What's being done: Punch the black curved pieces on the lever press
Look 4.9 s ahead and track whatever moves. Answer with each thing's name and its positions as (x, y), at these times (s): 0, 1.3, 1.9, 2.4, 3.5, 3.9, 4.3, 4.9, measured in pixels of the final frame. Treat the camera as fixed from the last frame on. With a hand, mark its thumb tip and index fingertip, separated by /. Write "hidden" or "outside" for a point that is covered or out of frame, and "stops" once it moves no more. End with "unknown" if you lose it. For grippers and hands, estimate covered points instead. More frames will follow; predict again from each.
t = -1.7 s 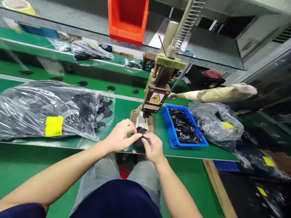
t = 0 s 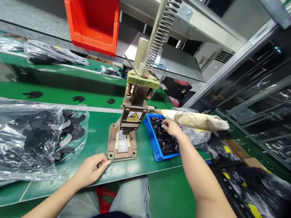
tape-wrapped press lever: (191, 119) (191, 119) (191, 119) (191, 119) (191, 119) (169, 142) (155, 138) (156, 137)
small black plastic strip: hidden (167, 141) (128, 173) (124, 176) (120, 140) (122, 140) hidden hidden
left hand: (109, 162)/(104, 167) (111, 163)/(107, 167) (124, 175)/(126, 162) (121, 174)/(124, 165) (117, 137)/(118, 137) (119, 137)/(122, 138) (109, 130)/(111, 129) (85, 122)/(86, 117)
right hand: (161, 123)/(162, 120) (169, 139)/(167, 134) (134, 164)/(132, 161) (131, 167)/(128, 164) (198, 137)/(202, 113) (165, 151)/(167, 157) (151, 162)/(152, 166) (152, 161)/(152, 166)

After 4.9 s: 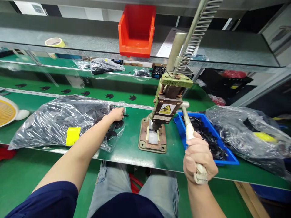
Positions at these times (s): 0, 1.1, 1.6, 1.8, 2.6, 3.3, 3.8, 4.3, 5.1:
tape-wrapped press lever: (191, 133) (191, 136) (191, 135) (191, 135) (190, 132) (189, 132) (188, 131) (188, 132) (218, 130)
black curved piece: (125, 115) (148, 129) (150, 130) (149, 131) hidden hidden hidden hidden hidden
black curved piece: hidden hidden hidden hidden hidden (130, 122) (145, 126) (146, 129) (146, 130)
left hand: (123, 116)/(124, 113) (152, 128)/(146, 129) (155, 129)/(150, 129) (153, 130)/(151, 130) (119, 121)/(119, 120) (132, 127)/(127, 126) (149, 129)/(144, 129) (149, 128)/(145, 128) (152, 129)/(145, 129)
right hand: (187, 155)/(187, 160) (188, 157)/(187, 161) (188, 158)/(187, 162) (187, 157)/(187, 161) (186, 154)/(187, 159) (187, 154)/(187, 159) (186, 155)/(187, 159) (187, 156)/(188, 160) (211, 137)/(226, 121)

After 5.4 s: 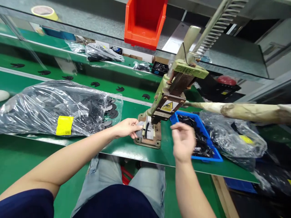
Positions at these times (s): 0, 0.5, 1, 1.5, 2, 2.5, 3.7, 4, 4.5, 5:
small black plastic strip: (146, 130) (150, 144) (150, 143) (155, 151) (181, 118) hidden hidden hidden hidden hidden
black curved piece: (140, 128) (144, 139) (147, 139) (149, 149) (178, 117) hidden hidden hidden hidden hidden
small black plastic strip: hidden hidden hidden hidden hidden hidden (164, 152) (153, 159) (154, 163) (144, 134)
left hand: (146, 127)/(137, 128) (151, 140)/(140, 141) (148, 141)/(140, 143) (154, 150)/(151, 148) (140, 148)/(134, 152) (139, 148)/(134, 152) (146, 154)/(146, 152) (148, 162)/(150, 155) (150, 161)/(149, 160) (145, 134)/(142, 132)
right hand: (174, 129)/(179, 123) (146, 143)/(146, 143) (149, 147)/(147, 145) (156, 153)/(154, 151) (182, 115)/(182, 116) unknown

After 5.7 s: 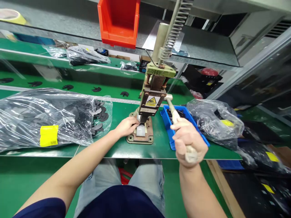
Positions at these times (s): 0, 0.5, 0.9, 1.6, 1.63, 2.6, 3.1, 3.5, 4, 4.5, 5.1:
tape-wrapped press lever: (178, 122) (171, 121) (172, 121) (172, 120) (172, 120) (172, 122) (173, 122) (172, 121) stops
black curved piece: hidden hidden hidden hidden hidden (125, 124) (137, 122) (137, 123) (138, 123) hidden hidden
black curved piece: hidden hidden hidden hidden hidden hidden hidden hidden hidden (108, 118) (118, 115)
left hand: (138, 124)/(140, 125) (108, 113)/(109, 110) (97, 113)/(98, 111) (97, 121)/(99, 118) (97, 121)/(99, 118) (128, 123)/(123, 125) (141, 122)/(137, 122) (142, 123)/(140, 121) (137, 124)/(137, 124) (106, 120)/(111, 117) (115, 117)/(119, 116)
right hand: (176, 138)/(176, 146) (168, 142)/(170, 148) stops

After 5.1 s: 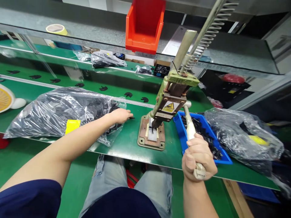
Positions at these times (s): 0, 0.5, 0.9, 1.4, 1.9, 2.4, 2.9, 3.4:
tape-wrapped press lever: (191, 130) (191, 131) (192, 132) (192, 132) (192, 131) (249, 110) stops
small black plastic strip: (152, 129) (152, 129) (152, 129) (152, 129) (152, 129) (151, 134) (149, 142) (151, 145)
black curved piece: (131, 117) (139, 125) (144, 122) (147, 126) (147, 127) (144, 130) (144, 138) (148, 141)
left hand: (128, 119)/(132, 119) (141, 123)/(138, 123) (146, 124)/(141, 124) (151, 126)/(146, 126) (152, 127)/(146, 127) (149, 129)/(141, 130) (145, 138)/(139, 138) (149, 145)/(140, 149)
right hand: (187, 153)/(188, 160) (188, 153)/(188, 160) (187, 153)/(188, 160) (188, 154)/(188, 160) (189, 155)/(188, 161) (189, 131)/(198, 121) (151, 146)/(149, 144) (152, 149)/(150, 145)

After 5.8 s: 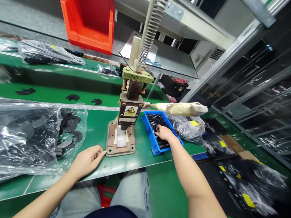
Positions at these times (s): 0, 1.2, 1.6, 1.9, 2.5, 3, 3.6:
tape-wrapped press lever: (177, 109) (177, 109) (177, 109) (177, 109) (177, 109) (174, 118) (155, 130)
small black plastic strip: hidden (151, 141) (129, 160) (127, 164) (116, 146) (120, 132) (121, 131)
left hand: (105, 153)/(102, 156) (106, 153)/(104, 156) (121, 165)/(122, 158) (122, 171)/(123, 162) (119, 146)/(117, 144) (118, 132)/(120, 133) (118, 132)/(120, 133)
right hand: (155, 132)/(157, 129) (153, 143)/(153, 141) (136, 162)/(135, 159) (132, 164)/(131, 161) (149, 142)/(151, 134) (167, 114)/(169, 122) (150, 144)/(155, 151)

